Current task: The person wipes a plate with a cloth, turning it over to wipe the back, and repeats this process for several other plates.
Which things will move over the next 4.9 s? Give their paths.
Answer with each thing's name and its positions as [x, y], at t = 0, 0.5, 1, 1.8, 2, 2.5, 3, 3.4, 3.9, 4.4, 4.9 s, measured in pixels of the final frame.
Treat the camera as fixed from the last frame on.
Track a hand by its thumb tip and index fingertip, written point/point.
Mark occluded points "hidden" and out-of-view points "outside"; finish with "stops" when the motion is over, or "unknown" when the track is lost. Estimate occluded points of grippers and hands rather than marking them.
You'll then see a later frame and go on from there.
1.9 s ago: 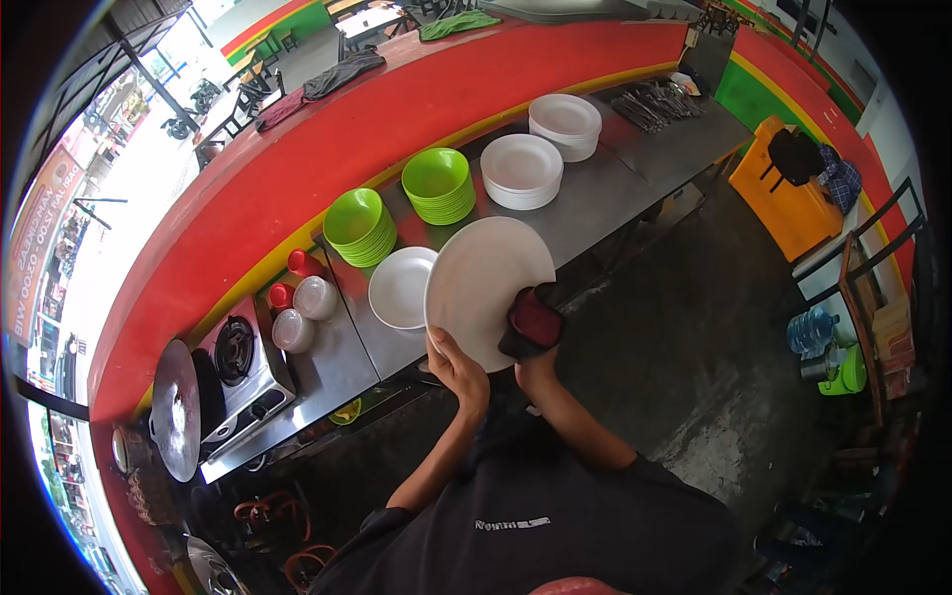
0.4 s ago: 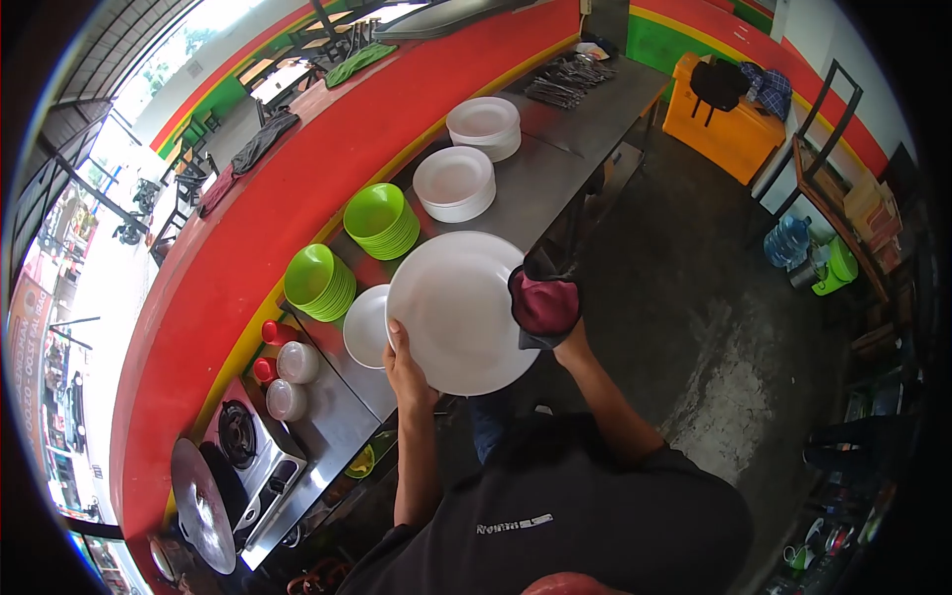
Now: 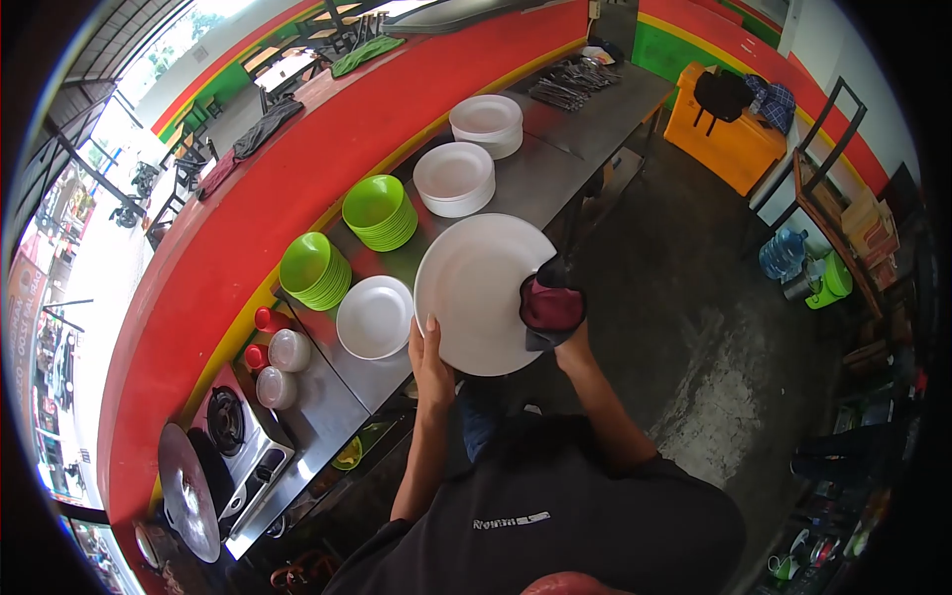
dark gray and maroon cloth: [552, 306] [513, 324] [511, 330] [598, 277] [590, 289] [566, 314] [517, 332] [505, 379] [502, 322] [570, 340] [503, 303]
white plate: [485, 295] [460, 311] [509, 318] [506, 330] [534, 343] [507, 327] [491, 354] [449, 332] [494, 380] [516, 315] [462, 335]
left hand: [424, 319]/[433, 298] [397, 318]/[416, 308] [449, 316]/[463, 309] [438, 320]/[447, 306] [446, 326]/[448, 297] [451, 325]/[456, 357] [440, 342]/[443, 377] [373, 355]/[411, 339] [450, 355]/[460, 393] [455, 310]/[462, 346] [394, 349]/[420, 347]
right hand: [532, 312]/[544, 290] [509, 334]/[538, 284] [475, 373]/[478, 303] [621, 266]/[595, 249] [599, 293]/[581, 284] [549, 304]/[549, 284] [491, 335]/[494, 292] [472, 390]/[479, 350] [484, 331]/[471, 304] [567, 305]/[544, 304] [510, 276]/[498, 281]

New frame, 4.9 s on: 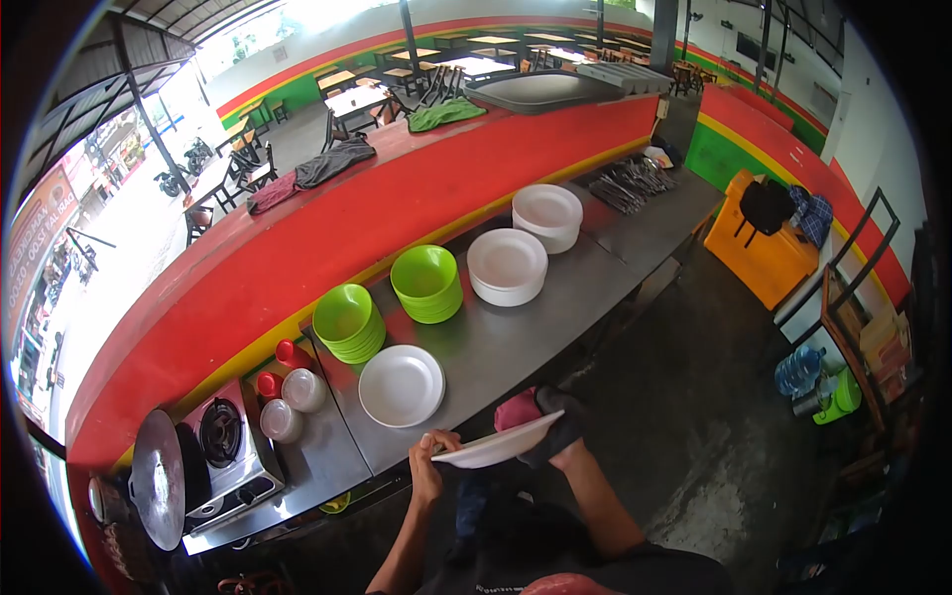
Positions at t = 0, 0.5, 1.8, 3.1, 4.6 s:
dark gray and maroon cloth: [541, 416] [518, 379] [556, 255] [468, 364] [430, 335]
white plate: [498, 442] [455, 369] [511, 262] stops
white plate: [400, 385] [400, 385] [400, 385] [399, 386] [431, 365]
left hand: [427, 438]/[450, 438] [411, 370]/[423, 366] [486, 276]/[468, 274] [394, 389]/[362, 396] [367, 352]/[388, 355]
right hand: [553, 393]/[541, 395] [503, 361]/[502, 357] [546, 250]/[543, 244] [457, 347]/[456, 343] [426, 365]/[421, 314]

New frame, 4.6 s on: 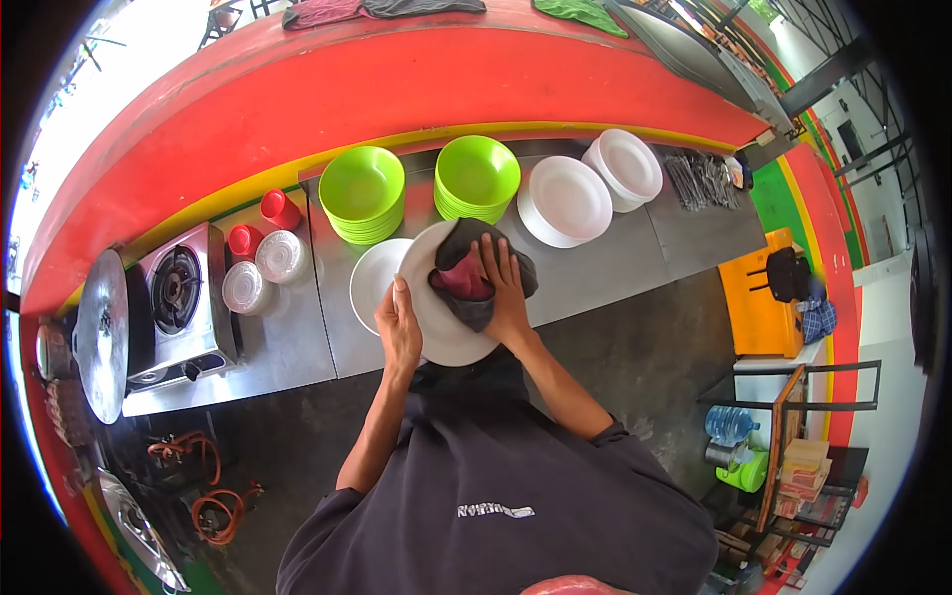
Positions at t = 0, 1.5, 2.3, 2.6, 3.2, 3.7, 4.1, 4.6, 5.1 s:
dark gray and maroon cloth: [476, 274] [470, 258] [448, 244] [432, 299] [478, 251] [462, 274] [501, 235] [528, 252] [527, 253]
white plate: [454, 295] [436, 286] [417, 278] [431, 254] [451, 282] [474, 277] [453, 270] [466, 238] [483, 281]
left hand: [396, 277]/[416, 279] [378, 274]/[398, 271] [355, 266]/[374, 263] [350, 251]/[381, 249] [376, 259]/[406, 253] [388, 251]/[420, 257] [383, 249]/[406, 251] [420, 282]/[415, 266] [435, 235]/[437, 236]
right hand: [456, 304]/[476, 244] [444, 303]/[452, 245] [438, 284]/[442, 230] [405, 351]/[394, 298] [464, 288]/[481, 230] [420, 317]/[413, 260] [493, 246]/[505, 208] [514, 252]/[515, 243] [538, 267]/[532, 235]

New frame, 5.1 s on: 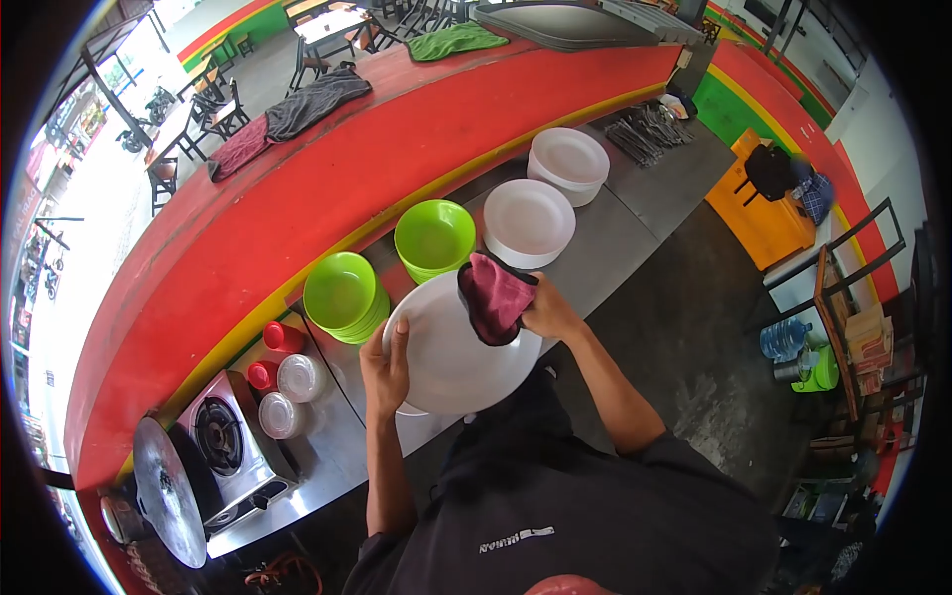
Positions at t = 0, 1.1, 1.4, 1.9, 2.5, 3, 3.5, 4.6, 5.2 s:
dark gray and maroon cloth: [494, 297] [492, 279] [511, 283] [459, 322] [481, 293] [589, 275] [569, 299] [495, 359] [487, 305]
white plate: [461, 342] [424, 296] [443, 299] [410, 340] [479, 353] [487, 340] [486, 322] [475, 282] [492, 313]
left hand: [402, 322]/[409, 319] [353, 308]/[381, 300] [372, 329]/[389, 307] [345, 345]/[375, 337] [420, 330]/[447, 347] [404, 325]/[439, 319] [407, 337]/[425, 363] [406, 305]/[451, 317] [425, 303]/[454, 341]
right hand: [509, 305]/[492, 279] [483, 290]/[489, 267] [493, 293]/[507, 259] [470, 354]/[459, 300] [466, 306]/[466, 261] [604, 290]/[588, 264] [569, 295]/[560, 280] [470, 404]/[456, 364] [468, 336]/[463, 299]

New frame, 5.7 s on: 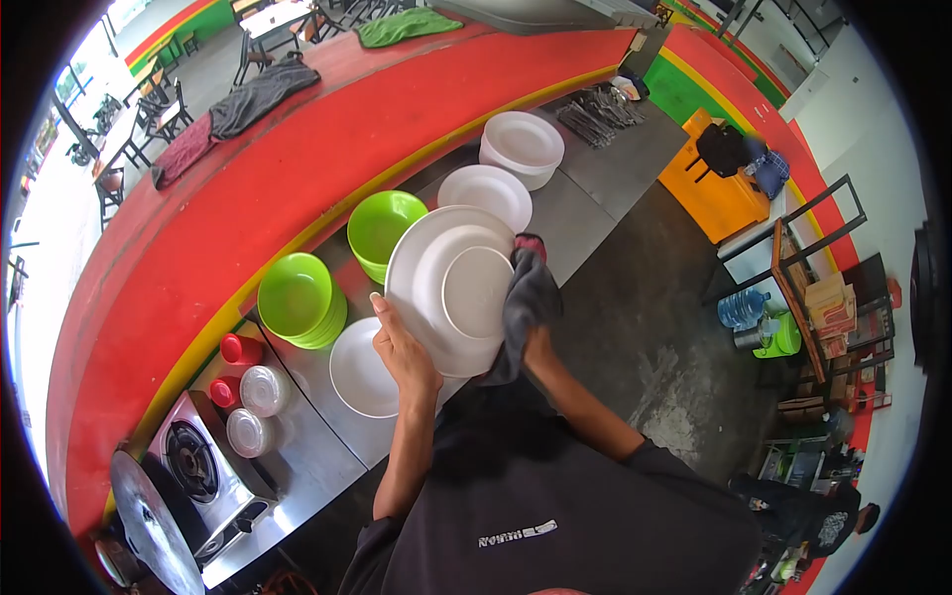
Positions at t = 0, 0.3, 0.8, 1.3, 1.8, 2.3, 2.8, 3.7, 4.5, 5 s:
dark gray and maroon cloth: [528, 297] [506, 259] [473, 301] [546, 262] [579, 204] [563, 195] [542, 188] [460, 311] [431, 344] [436, 358]
white plate: [457, 290] [454, 311] [471, 303] [492, 260] [545, 215] [516, 223] [492, 213] [486, 204] stops
white plate: [369, 367] [369, 367] [369, 367] [369, 367] [369, 367] [369, 367] [369, 367] [377, 370] [374, 382] [412, 346]
left hand: [373, 299]/[420, 323] [378, 307]/[408, 346] [399, 297]/[432, 330] [449, 234]/[482, 249] [528, 193]/[522, 229] [509, 233]/[478, 212] [476, 229]/[449, 218] [400, 370]/[374, 392] [357, 414]/[337, 411] [374, 381]/[383, 371]
right hand: [512, 306]/[520, 271] [493, 260]/[492, 234] [449, 334]/[441, 287] [523, 285]/[530, 257] [580, 182]/[553, 186] [560, 194]/[555, 194] [538, 193]/[539, 191] [460, 295]/[444, 299] [427, 331]/[412, 323] [424, 396]/[396, 370]

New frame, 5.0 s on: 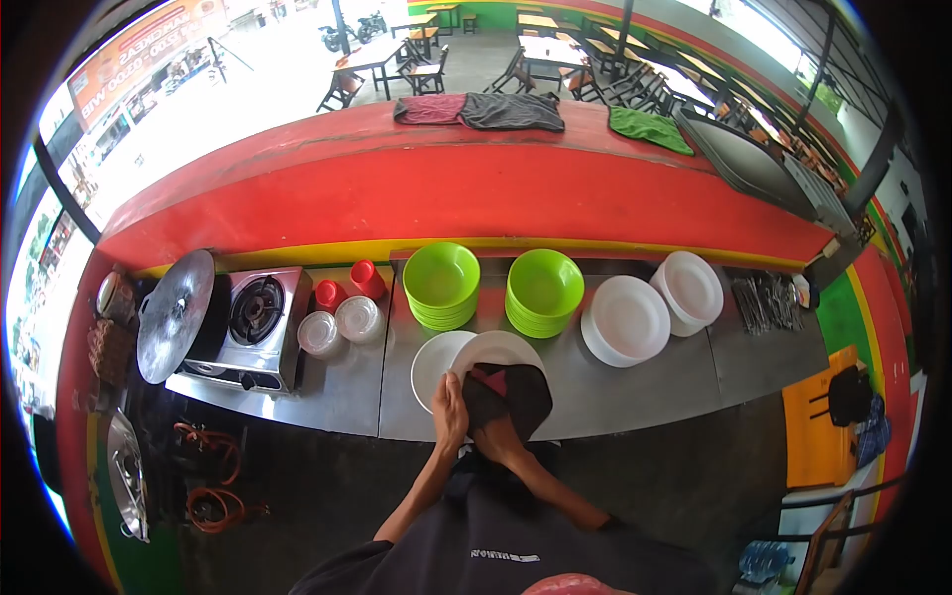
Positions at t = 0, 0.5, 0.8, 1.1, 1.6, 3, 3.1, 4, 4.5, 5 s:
dark gray and maroon cloth: [506, 397] [578, 365] [534, 379] [562, 344] [526, 372] [573, 344] [606, 344] [702, 363] [698, 332] [753, 319]
white plate: [495, 381] [535, 346] [533, 345] [523, 376] [515, 348] [562, 315] [589, 329] [677, 327] [672, 376] [660, 346]
left hand: [449, 374]/[461, 375] [498, 331]/[504, 346] [496, 326]/[501, 346] [500, 336]/[504, 352] [493, 319]/[493, 338] [522, 348]/[520, 318] [565, 386]/[553, 339] [711, 345]/[699, 337] [693, 356]/[688, 359] [669, 342]/[673, 326]
right hand: [473, 416]/[471, 381] [551, 391]/[566, 350] [500, 408]/[503, 367] [519, 357]/[531, 321] [494, 397]/[504, 359] [583, 330]/[571, 328] [614, 331]/[604, 329] [683, 388]/[694, 353] [674, 351]/[682, 319] [756, 332]/[753, 313]

